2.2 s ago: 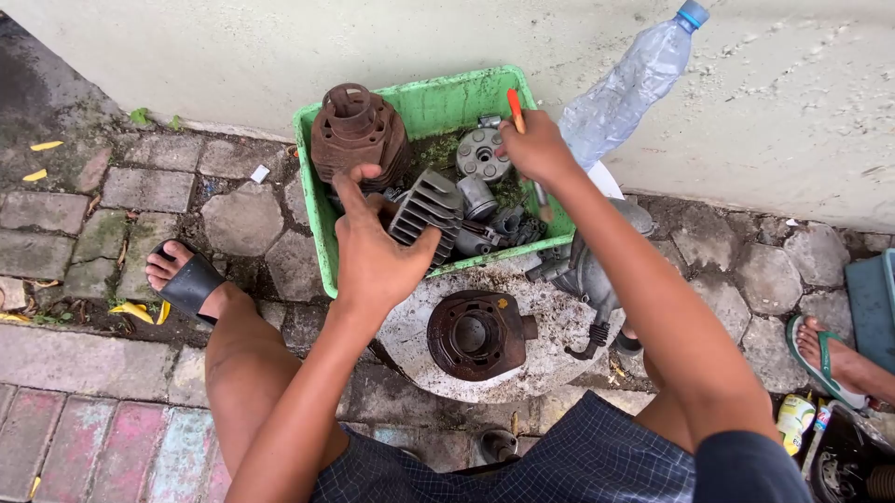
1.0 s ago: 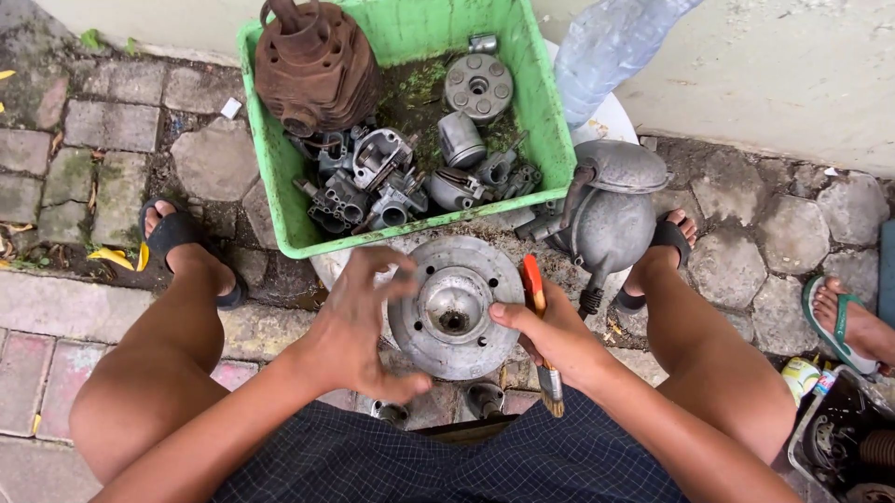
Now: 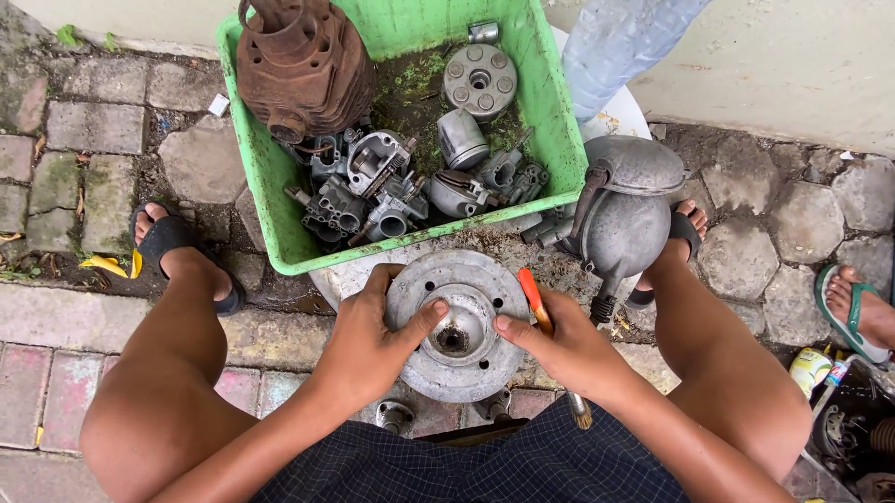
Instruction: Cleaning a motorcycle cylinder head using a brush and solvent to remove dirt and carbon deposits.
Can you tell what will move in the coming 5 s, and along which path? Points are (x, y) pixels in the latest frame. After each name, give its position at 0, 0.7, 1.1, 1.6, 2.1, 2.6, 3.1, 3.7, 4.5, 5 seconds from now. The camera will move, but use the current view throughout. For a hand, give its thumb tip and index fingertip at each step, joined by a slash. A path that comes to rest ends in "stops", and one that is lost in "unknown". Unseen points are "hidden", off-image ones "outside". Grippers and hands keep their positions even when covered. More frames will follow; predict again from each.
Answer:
paintbrush with orange-tipped wooden handle: (554, 347) (554, 332) (570, 307) (482, 340) (448, 382) (475, 346) (495, 293) (493, 319) (484, 333) (458, 377)
left hand: (441, 313)/(418, 292) (449, 317)/(398, 270) (412, 282)/(416, 264) (387, 277)/(406, 269) (389, 280)/(410, 270) (383, 276)/(411, 267) (389, 273)/(407, 261) (386, 273)/(403, 265) (388, 274)/(413, 269) (389, 269)/(427, 278)
right hand: (496, 314)/(500, 323) (493, 325)/(536, 341) (534, 292)/(519, 282) (454, 333)/(446, 346) (415, 388)/(403, 388) (439, 336)/(454, 364) (462, 282)/(462, 290) (457, 312)/(465, 322) (447, 313)/(479, 338) (409, 395)/(447, 379)

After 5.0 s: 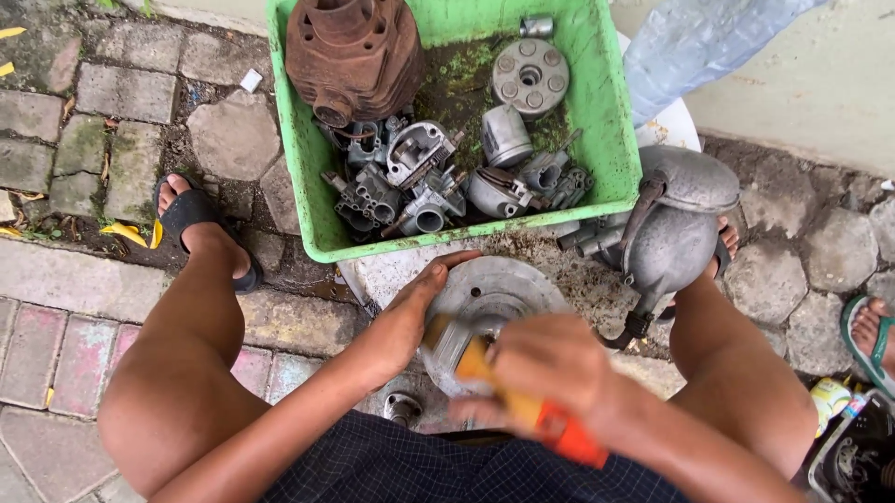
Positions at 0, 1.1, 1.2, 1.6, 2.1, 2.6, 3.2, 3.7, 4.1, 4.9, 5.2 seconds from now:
paintbrush with orange-tipped wooden handle: (509, 388) (522, 378) (565, 319) (524, 403) (553, 369) (531, 376) (524, 371) (527, 364) (497, 419) (531, 370) (535, 372)
left hand: (435, 265)/(465, 276) (430, 273)/(449, 272) (431, 272)/(451, 265) (437, 268)/(453, 270) (444, 269)/(460, 256) (436, 270)/(449, 259) (424, 280)/(440, 259) (427, 274)/(443, 266) (424, 283)/(442, 264) (430, 273)/(436, 266) (430, 274)/(437, 266)
right hand: (458, 403)/(495, 389) (474, 382)/(472, 387) (521, 299)/(548, 316) (470, 410)/(505, 422) (520, 357)/(528, 366) (490, 357)/(529, 383) (491, 377)/(502, 389) (503, 369)/(513, 387) (469, 423)/(475, 424) (544, 345)/(532, 377) (544, 350)/(538, 383)

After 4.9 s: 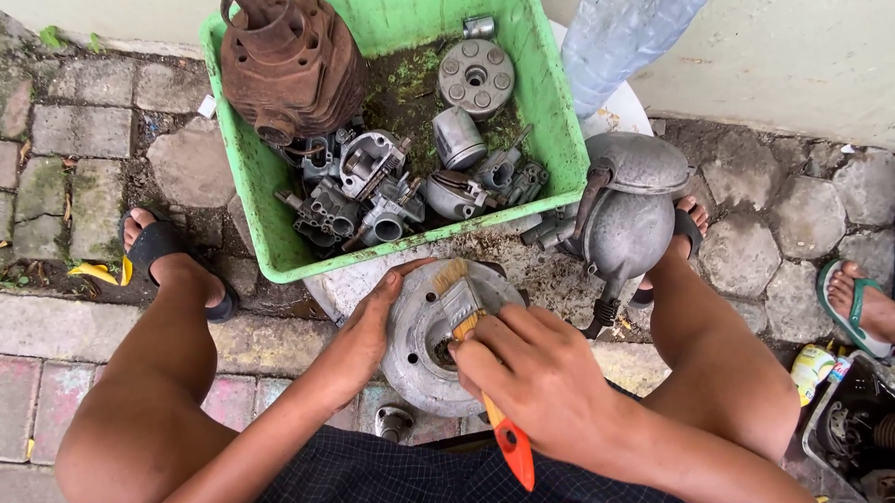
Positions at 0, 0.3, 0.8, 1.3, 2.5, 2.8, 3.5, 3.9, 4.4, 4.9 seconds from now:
paintbrush with orange-tipped wooden handle: (482, 370) (486, 372) (473, 397) (478, 448) (512, 383) (525, 370) (485, 360) (475, 373) (516, 336) (507, 390)
left hand: (381, 284)/(398, 276) (381, 285)/(398, 275) (384, 279)/(398, 276) (377, 289)/(396, 275) (378, 285)/(399, 269) (392, 281)/(432, 262) (381, 280)/(399, 274) (388, 279)/(406, 274) (389, 281)/(395, 272) (388, 279)/(395, 276)
right hand: (494, 344)/(483, 377) (494, 349)/(488, 382) (447, 386)/(445, 388) (435, 453)/(433, 456) (483, 352)/(503, 377) (494, 348)/(511, 358) (457, 344)/(467, 361) (453, 354)/(461, 368) (480, 314)/(506, 329) (468, 391)/(485, 393)

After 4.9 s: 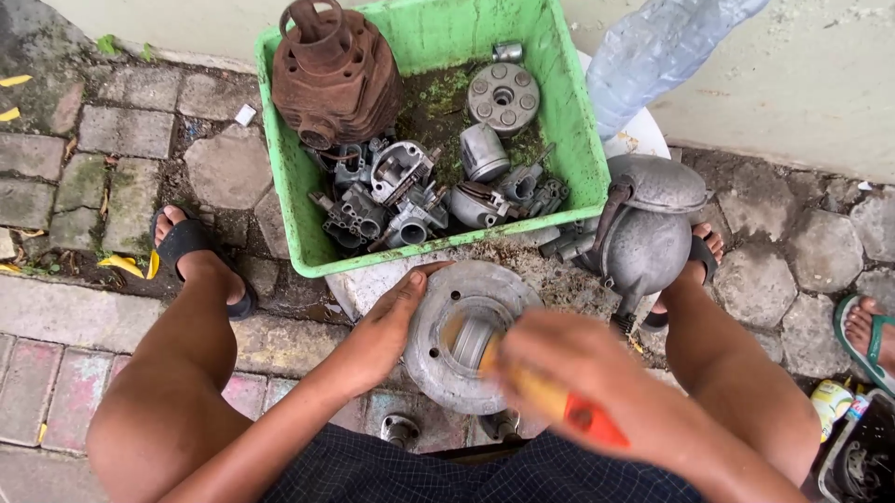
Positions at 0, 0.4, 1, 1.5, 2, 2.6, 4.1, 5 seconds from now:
paintbrush with orange-tipped wooden handle: (531, 384) (544, 370) (511, 411) (534, 373) (555, 346) (556, 420) (514, 393) (546, 360)
left hand: (419, 276)/(420, 279) (426, 287)/(432, 271) (421, 289)/(457, 310) (425, 282)/(430, 269) (423, 283)/(423, 266) (426, 283)/(466, 283) (427, 280)/(439, 264) (421, 279)/(453, 272)
right hand: (494, 383)/(509, 387) (507, 351)/(522, 363) (465, 413)/(466, 402) (498, 358)/(504, 364) (533, 316)/(538, 328) (503, 440)/(503, 427) (478, 398)/(461, 382) (499, 364)/(486, 343)

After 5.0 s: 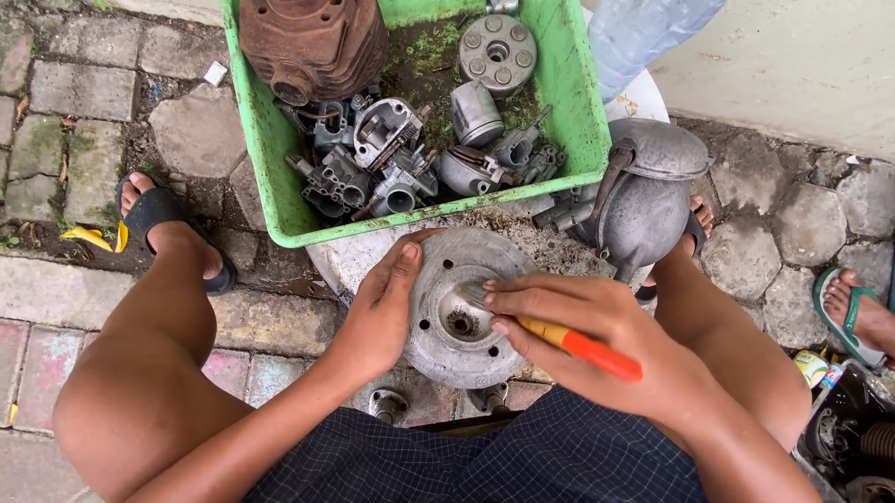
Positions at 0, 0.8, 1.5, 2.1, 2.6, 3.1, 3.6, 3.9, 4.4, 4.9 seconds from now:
paintbrush with orange-tipped wooden handle: (548, 331) (555, 323) (564, 326) (541, 290) (489, 308) (527, 288) (513, 304) (513, 301) (514, 329) (497, 390)
left hand: (413, 245)/(446, 240) (419, 244)/(450, 235) (415, 249)/(449, 232) (410, 251)/(439, 228) (410, 254)/(426, 230) (409, 248)/(424, 234) (401, 258)/(437, 239) (392, 262)/(410, 240) (398, 262)/(452, 258) (403, 255)/(454, 283)
right hand: (497, 336)/(483, 313) (502, 322)/(502, 299) (507, 315)/(505, 315) (477, 276)/(517, 309) (449, 285)/(461, 297) (498, 288)/(492, 267) (491, 300)/(479, 300) (484, 297)/(479, 279) (506, 324)/(487, 335) (464, 398)/(446, 392)

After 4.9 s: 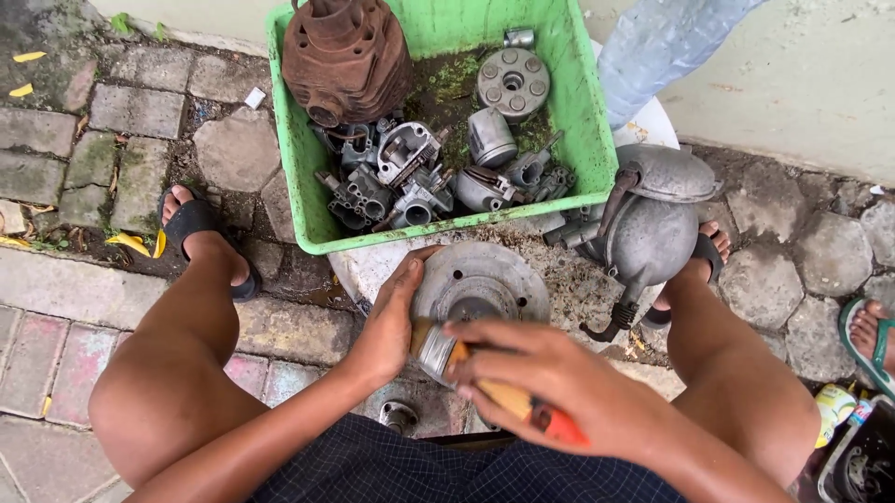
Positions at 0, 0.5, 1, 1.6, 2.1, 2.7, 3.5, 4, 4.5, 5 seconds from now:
paintbrush with orange-tipped wooden handle: (498, 386) (527, 336) (537, 319) (525, 320) (530, 324) (530, 322) (507, 325) (491, 372) (479, 387) (529, 352)
left hand: (416, 262)/(463, 291) (414, 266)/(441, 250) (418, 268)/(439, 255) (409, 271)/(431, 261) (408, 268)/(431, 258) (398, 267)/(452, 259) (394, 275)/(421, 260) (399, 270)/(419, 259) (406, 267)/(451, 265) (406, 273)/(418, 263)
right hand: (467, 392)/(450, 385) (495, 337)/(491, 332) (510, 316)/(505, 299) (490, 326)/(496, 289) (486, 336)/(487, 311) (489, 318)/(498, 294) (469, 322)/(466, 294) (454, 372)/(455, 356) (469, 435)/(436, 382) (491, 343)/(497, 326)

